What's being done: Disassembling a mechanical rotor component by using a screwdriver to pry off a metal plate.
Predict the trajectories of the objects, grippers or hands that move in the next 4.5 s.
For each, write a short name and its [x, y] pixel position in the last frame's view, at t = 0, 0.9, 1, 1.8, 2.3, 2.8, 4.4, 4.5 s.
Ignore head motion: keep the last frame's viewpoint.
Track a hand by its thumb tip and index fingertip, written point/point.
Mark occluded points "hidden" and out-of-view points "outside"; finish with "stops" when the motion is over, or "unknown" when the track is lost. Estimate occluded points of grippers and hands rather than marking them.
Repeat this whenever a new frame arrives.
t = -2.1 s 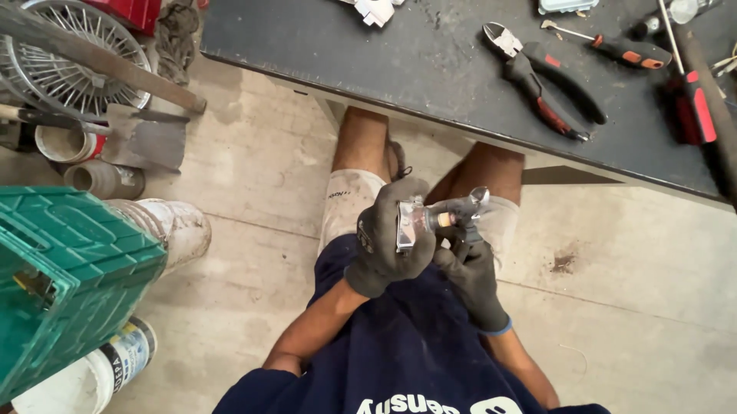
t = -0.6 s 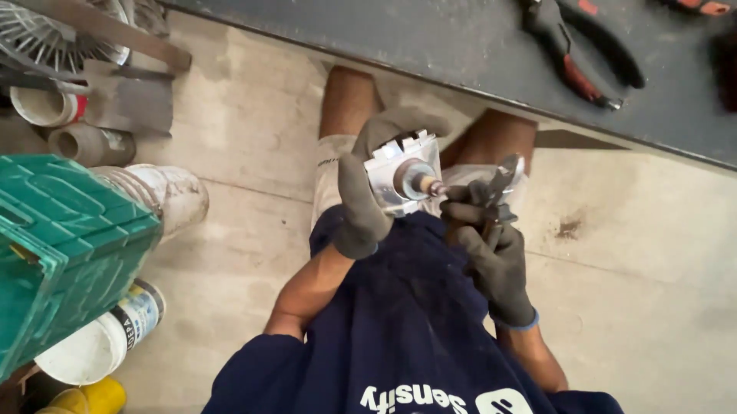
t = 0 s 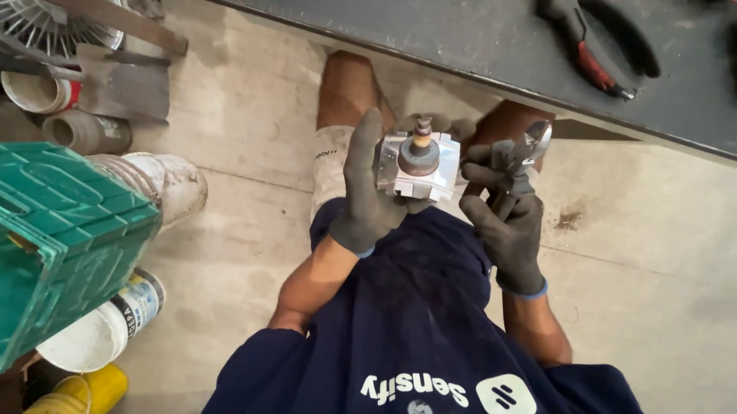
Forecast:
rotor with metal plate: [419, 161] [415, 138] [411, 130] [449, 122] [461, 112] [453, 115] [386, 122] [379, 123]
yellow-handled cutting pliers: [517, 175] hidden hidden outside stops
left hand: [382, 104]/[448, 113] [388, 151]/[399, 104] [393, 145]/[389, 106] [408, 118]/[417, 109] [439, 120]/[435, 85] [430, 130]/[421, 103] [375, 129]/[375, 86] [371, 129]/[369, 85]

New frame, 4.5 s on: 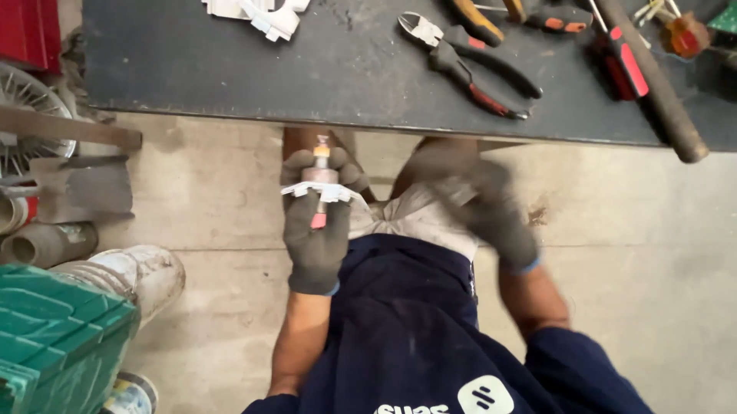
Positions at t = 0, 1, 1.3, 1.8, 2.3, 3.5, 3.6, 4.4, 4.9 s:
rotor with metal plate: [319, 185] [285, 196] [285, 190] [284, 183] [270, 195] [284, 213] [281, 216] [308, 193] [288, 168]
long red and black screwdriver: [613, 37] [463, 195] [429, 231] [421, 236] [428, 234] [405, 238] [394, 242] [417, 194] [406, 218]
left hand: [312, 193]/[302, 155] [247, 175]/[270, 173] [256, 170]/[270, 166] [252, 167]/[271, 159] [238, 192]/[253, 174] [266, 217]/[272, 209] [263, 217]/[265, 212] [290, 185]/[297, 179] [263, 161]/[279, 151]

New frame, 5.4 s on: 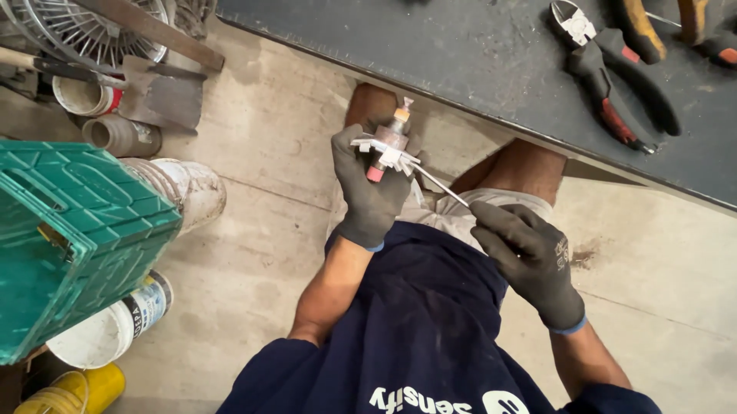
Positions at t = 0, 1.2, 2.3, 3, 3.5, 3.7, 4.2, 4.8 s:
rotor with metal plate: [388, 145] [401, 162] [394, 158] [407, 162] [385, 166] [382, 164] [384, 166] [362, 153]
long red and black screwdriver: [476, 213] [470, 234] [457, 211] [444, 230] [444, 229] [433, 232] [465, 235] [446, 241]
left hand: [355, 125]/[380, 128] [373, 135]/[399, 137] [372, 140]/[392, 142] [384, 134]/[408, 135] [373, 136]/[390, 127] [364, 139]/[378, 132] [364, 136]/[385, 135] [338, 139]/[332, 150]
right hand: [472, 231]/[471, 205] [482, 240]/[458, 218] [457, 233]/[453, 210] [453, 234]/[441, 257] [440, 234]/[428, 232] [431, 238]/[424, 249] [464, 240]/[444, 228] [445, 261]/[446, 225]

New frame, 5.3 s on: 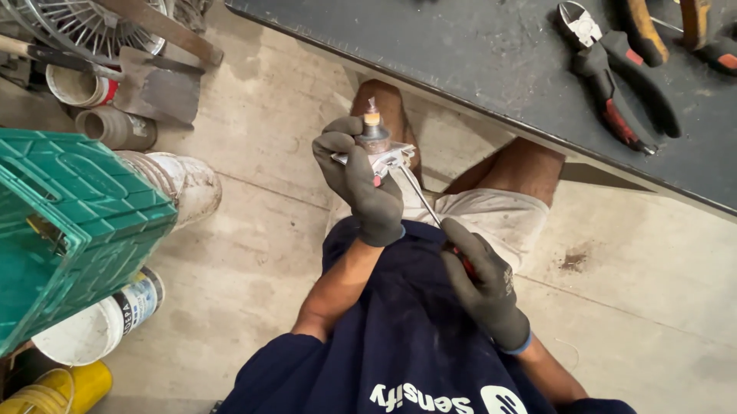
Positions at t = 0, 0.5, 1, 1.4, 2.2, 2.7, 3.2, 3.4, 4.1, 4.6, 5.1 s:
rotor with metal plate: [375, 151] [395, 160] [379, 144] [387, 150] [383, 147] [399, 158] [408, 176] [405, 164] [399, 161] [402, 179] [411, 179]
long red and black screwdriver: [446, 235] [511, 212] [472, 221] [481, 219] [480, 218] [480, 211] [502, 219] [488, 212] [473, 218] [481, 213] [500, 210]
left hand: [363, 148]/[347, 156] [391, 152]/[379, 152] [360, 120]/[366, 123] [354, 135]/[365, 135] [344, 134]/[365, 138] [371, 137]/[381, 144] [372, 145]/[398, 162] [378, 132]/[396, 148] [377, 122]/[383, 144] [377, 145]/[387, 159] [394, 148]/[394, 166]
right hand: [446, 255]/[448, 222] [520, 235]/[495, 205] [466, 234]/[461, 203] [481, 225]/[464, 201] [485, 232]/[471, 205] [484, 229]/[474, 211] [514, 235]/[496, 221] [493, 229]/[480, 203] [471, 227]/[461, 208] [475, 222]/[470, 214] [510, 229]/[494, 215]

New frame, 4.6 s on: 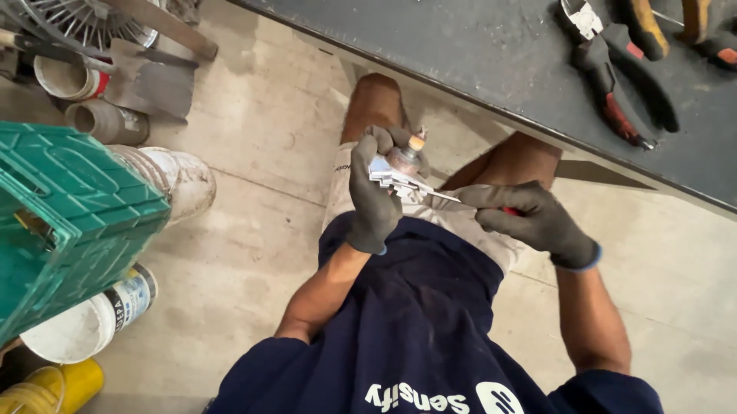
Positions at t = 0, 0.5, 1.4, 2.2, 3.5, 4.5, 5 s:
rotor with metal plate: [400, 170] [409, 170] [383, 141] [379, 145] [387, 148] [404, 159] [466, 183]
long red and black screwdriver: [479, 206] [498, 202] [452, 222] [465, 208] [467, 188] [488, 176] [521, 158]
left hand: [373, 136]/[384, 150] [391, 139]/[391, 157] [340, 124]/[373, 136] [345, 127]/[367, 128] [378, 139]/[369, 141] [387, 136]/[391, 135] [404, 166]/[428, 151]
right hand: [473, 215]/[468, 206] [508, 222]/[492, 207] [452, 234]/[444, 220] [476, 219]/[457, 203] [472, 207]/[455, 184] [438, 200]/[469, 161] [493, 181]/[501, 152]

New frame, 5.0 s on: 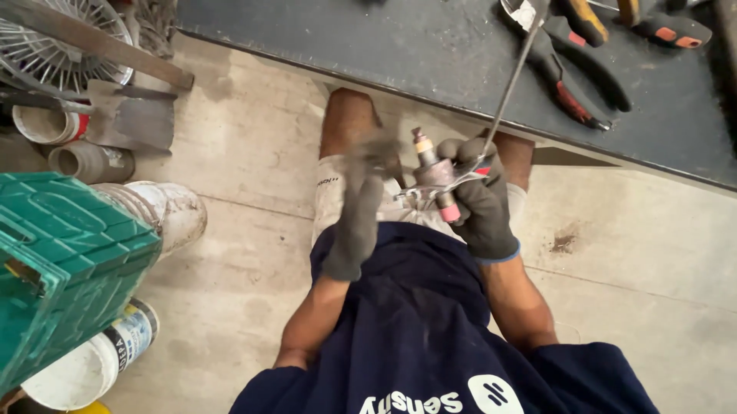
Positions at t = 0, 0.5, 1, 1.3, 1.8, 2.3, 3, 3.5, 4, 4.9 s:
rotor with metal plate: [436, 182] [423, 192] [373, 168] [363, 162] [365, 166] [365, 167] [373, 174] [367, 167] [369, 173] [370, 178]
long red and black screwdriver: [485, 152] [470, 178] [476, 209] [464, 219] [467, 218] [454, 214] [449, 208] [424, 227] [456, 202] [459, 225]
left hand: [373, 172]/[396, 154] [408, 155]/[432, 147] [336, 132]/[373, 129] [330, 129]/[361, 131] [332, 133]/[364, 127] [340, 133]/[378, 136] [350, 141]/[379, 143] [340, 140]/[362, 144] [358, 144]/[366, 164] [360, 146]/[369, 153]
right hand: [461, 178]/[466, 148] [462, 202]/[478, 163] [466, 219]/[463, 196] [472, 238]/[465, 221] [472, 233]/[466, 218] [466, 236]/[453, 208] [463, 229]/[451, 214] [432, 243]/[419, 225] [472, 224]/[448, 199] [463, 235]/[450, 225]

